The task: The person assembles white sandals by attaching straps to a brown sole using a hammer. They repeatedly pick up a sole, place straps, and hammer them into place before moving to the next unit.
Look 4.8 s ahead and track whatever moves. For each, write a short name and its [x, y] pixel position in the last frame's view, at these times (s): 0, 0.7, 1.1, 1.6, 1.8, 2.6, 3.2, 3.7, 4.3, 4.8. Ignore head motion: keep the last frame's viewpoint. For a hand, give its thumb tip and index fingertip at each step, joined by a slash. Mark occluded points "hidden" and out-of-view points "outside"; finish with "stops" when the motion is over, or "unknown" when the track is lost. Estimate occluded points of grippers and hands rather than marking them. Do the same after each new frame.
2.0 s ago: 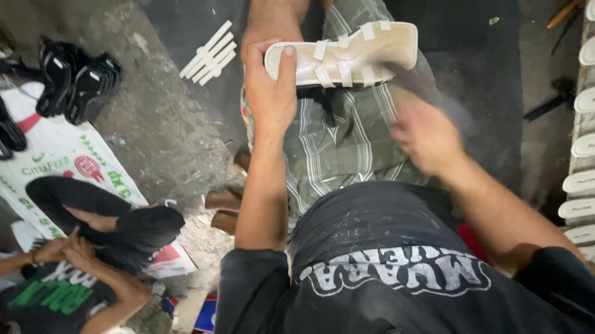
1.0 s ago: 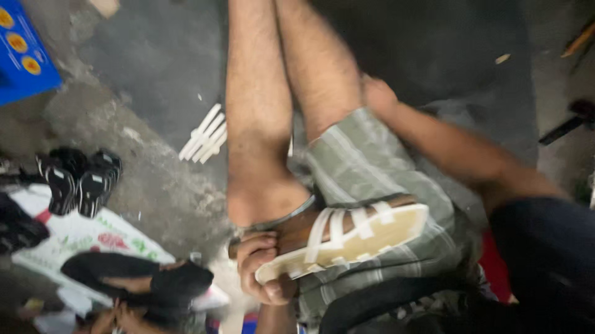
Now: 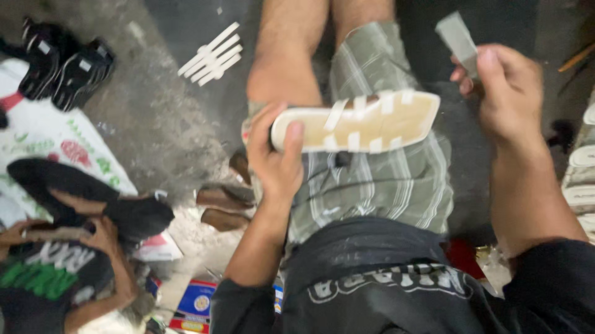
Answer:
white strappy sandal: [355, 123] [355, 142] [359, 140] [393, 170] [356, 214] [191, 221] hidden hidden hidden hidden
brown wooden shoe last: [342, 105] hidden hidden hidden [338, 229] [343, 243] [363, 259] [356, 249] [391, 329] [382, 200]
grey metal shank strip: [458, 43] [373, 148] [371, 144] [371, 181] hidden hidden hidden hidden hidden hidden
white insole: hidden hidden hidden hidden hidden hidden hidden hidden [378, 100] [265, 154]
left hand: [297, 125]/[282, 109] [337, 140]/[301, 120] [327, 139]/[298, 123] [315, 176]/[300, 141] [285, 227]/[327, 149] [62, 232]/[123, 201] [342, 178]/[337, 152] [337, 167]/[332, 142] [290, 215]/[265, 142] [210, 174]/[267, 120]
right hand: [478, 59]/[462, 61] [370, 153]/[375, 132] [388, 139]/[408, 100] [492, 147]/[480, 110] [388, 244]/[432, 223] [377, 252]/[364, 222] unknown

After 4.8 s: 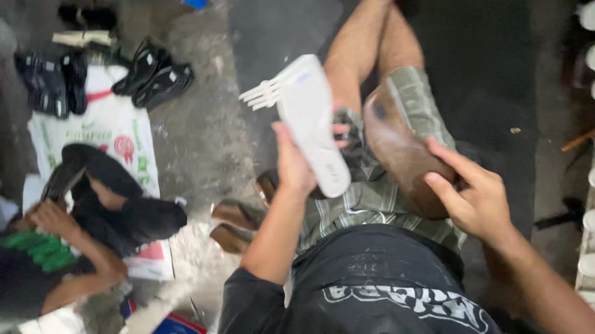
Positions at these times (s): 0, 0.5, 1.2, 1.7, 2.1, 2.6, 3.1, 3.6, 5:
brown wooden shoe last: [407, 148] [370, 154] [386, 206] [394, 185] [388, 170] [393, 199] [386, 216] [392, 221] [381, 217]
white insole: [313, 122] [339, 128] [363, 188] [370, 175] [364, 162] [366, 182] [358, 194] [365, 199] [379, 137]
white four-strap sandal upper: [263, 93] [263, 93] [263, 93] [263, 93] [263, 93] [254, 43] [277, 149] [326, 172] [391, 207]
left hand: [270, 125]/[319, 100] [322, 133]/[367, 119] [347, 162]/[403, 164] [298, 118]/[292, 108] [279, 115]/[271, 103] [254, 60]/[244, 52] [288, 124]/[278, 123] [313, 146]/[304, 136] [371, 154]/[384, 142]
right hand: [423, 174]/[425, 142] [396, 186]/[400, 157] [425, 137]/[424, 132] [426, 117]/[425, 120] [419, 110]/[419, 111] [434, 128]/[432, 125] [441, 145]/[437, 143] [445, 148]/[442, 146] [402, 190]/[400, 174]

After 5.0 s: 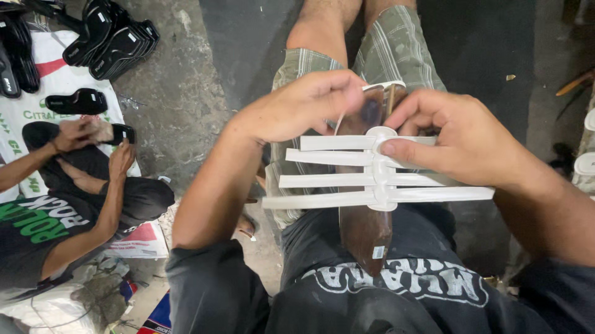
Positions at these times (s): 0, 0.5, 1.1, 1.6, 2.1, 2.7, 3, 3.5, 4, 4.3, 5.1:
brown wooden shoe last: [367, 181] [380, 170] [378, 173] [375, 180] [375, 181] [390, 172] [387, 176] [401, 180] [399, 196] [392, 201] [385, 173]
white insole: [372, 88] [377, 85] [375, 93] [372, 96] [376, 98] [394, 110] [395, 119] [403, 112] [405, 126] [395, 135] [377, 92]
white four-strap sandal upper: [380, 170] [391, 181] [385, 185] [384, 186] [379, 190] [369, 201] [374, 206] [414, 199] [419, 199] [409, 210] [395, 171]
left hand: [361, 106]/[378, 95] [388, 172]/[405, 136] [377, 180]/[395, 148] [374, 159]/[390, 148] [372, 164]/[386, 73] [357, 170]/[369, 104] [363, 179]/[377, 113] [411, 170]/[394, 94] [367, 143]/[360, 145] [370, 157]/[388, 139] [343, 191]/[357, 181]
right hand: [394, 153]/[393, 134] [413, 145]/[421, 130] [425, 153]/[439, 144] [425, 160]/[424, 153] [424, 154]/[422, 146] [422, 149]/[409, 141] [429, 146]/[420, 137] [450, 166]/[436, 111] [453, 147]/[444, 119] [438, 162]/[425, 131] [423, 106]/[414, 81]

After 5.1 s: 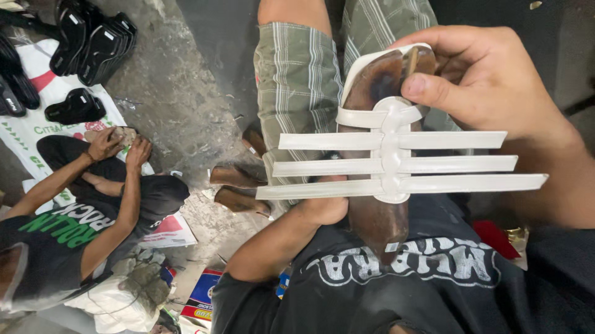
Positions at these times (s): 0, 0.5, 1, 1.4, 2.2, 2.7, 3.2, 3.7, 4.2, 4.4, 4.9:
brown wooden shoe last: [381, 156] [371, 150] [371, 156] [374, 157] [367, 156] [368, 158] [372, 156] [453, 162] [474, 179] [489, 181] [455, 167]
white insole: [358, 70] [335, 70] [340, 79] [344, 78] [338, 85] [339, 88] [346, 85] [434, 101] [457, 146] [468, 150] [434, 112]
white four-strap sandal upper: [391, 150] [379, 142] [383, 155] [386, 157] [379, 161] [378, 167] [384, 162] [457, 162] [486, 175] [502, 183] [457, 189]
left hand: [343, 175]/[356, 162] [343, 173]/[358, 160] [357, 194]/[362, 159] [359, 187]/[353, 153] [388, 213]/[354, 146] [386, 216]/[368, 162] [358, 197]/[354, 159] [360, 196]/[352, 184] [359, 198]/[360, 200] [361, 204]/[366, 199] [355, 220]/[382, 147]
right hand: [405, 90]/[392, 59] [463, 189]/[426, 171] [408, 183]/[404, 177] [411, 188]/[405, 175] [410, 194]/[407, 183] [416, 196]/[413, 187] [407, 184]/[402, 158] [487, 191]/[480, 156] [507, 147]/[481, 119] [536, 144]/[476, 137] [473, 183]/[464, 166]

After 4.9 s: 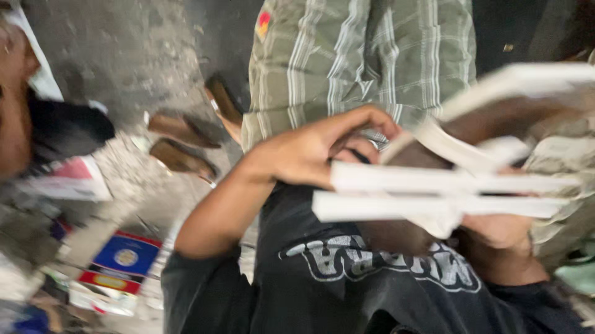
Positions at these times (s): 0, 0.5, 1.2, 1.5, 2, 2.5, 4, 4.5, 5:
brown wooden shoe last: [456, 167] [319, 154] [231, 221] [307, 171] [391, 136] [385, 137] [345, 136] [362, 175] [373, 236]
white insole: [456, 107] [319, 89] [295, 206] [322, 155] [399, 42] [397, 54] [356, 41] [360, 114] [405, 228]
white four-strap sandal upper: [465, 190] [309, 172] [318, 267] [316, 226] [388, 152] [385, 155] [349, 139] [344, 186] [361, 192]
left hand: [365, 203]/[400, 129] [319, 226]/[332, 152] [302, 233]/[338, 154] [332, 224]/[339, 136] [404, 202]/[370, 86] [396, 173]/[365, 116] [335, 154]/[330, 101] [342, 200]/[372, 130] [368, 242]/[413, 180]
right hand: [472, 187]/[462, 168] [417, 194]/[421, 191] [369, 221]/[367, 203] [376, 208]/[309, 140] [466, 142]/[453, 139] [454, 158]/[452, 159] [511, 202]/[482, 161] [433, 183]/[431, 174] [455, 257]/[363, 144]

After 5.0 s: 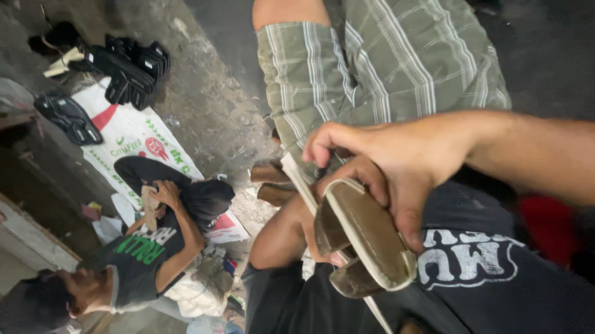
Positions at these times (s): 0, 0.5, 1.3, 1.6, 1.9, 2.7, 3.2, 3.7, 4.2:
brown wooden shoe last: [337, 246] [385, 149] [401, 210] [402, 164] [401, 166] [440, 184] [345, 139] [333, 183] [255, 258]
white insole: [367, 232] [374, 66] [394, 177] [380, 116] [378, 116] [429, 138] [321, 69] [308, 137] [314, 245]
white four-strap sandal upper: [316, 213] [406, 156] [451, 205] [430, 156] [422, 155] [466, 186] [344, 143] [330, 187] [339, 192]
left hand: [338, 252]/[372, 186] [329, 157]/[335, 125] [409, 188]/[415, 140] [355, 164]/[365, 117] [336, 174]/[333, 176] [384, 186]/[443, 132] [359, 188]/[339, 111] [323, 221]/[325, 148] [338, 252]/[384, 157]
right hand: [402, 249]/[317, 173] [394, 88]/[380, 72] [454, 148]/[427, 132] [425, 82]/[420, 66] [423, 70]/[421, 62] [512, 76]/[476, 51] [455, 150]/[449, 135] [380, 176]/[384, 181] [385, 238]/[334, 201]

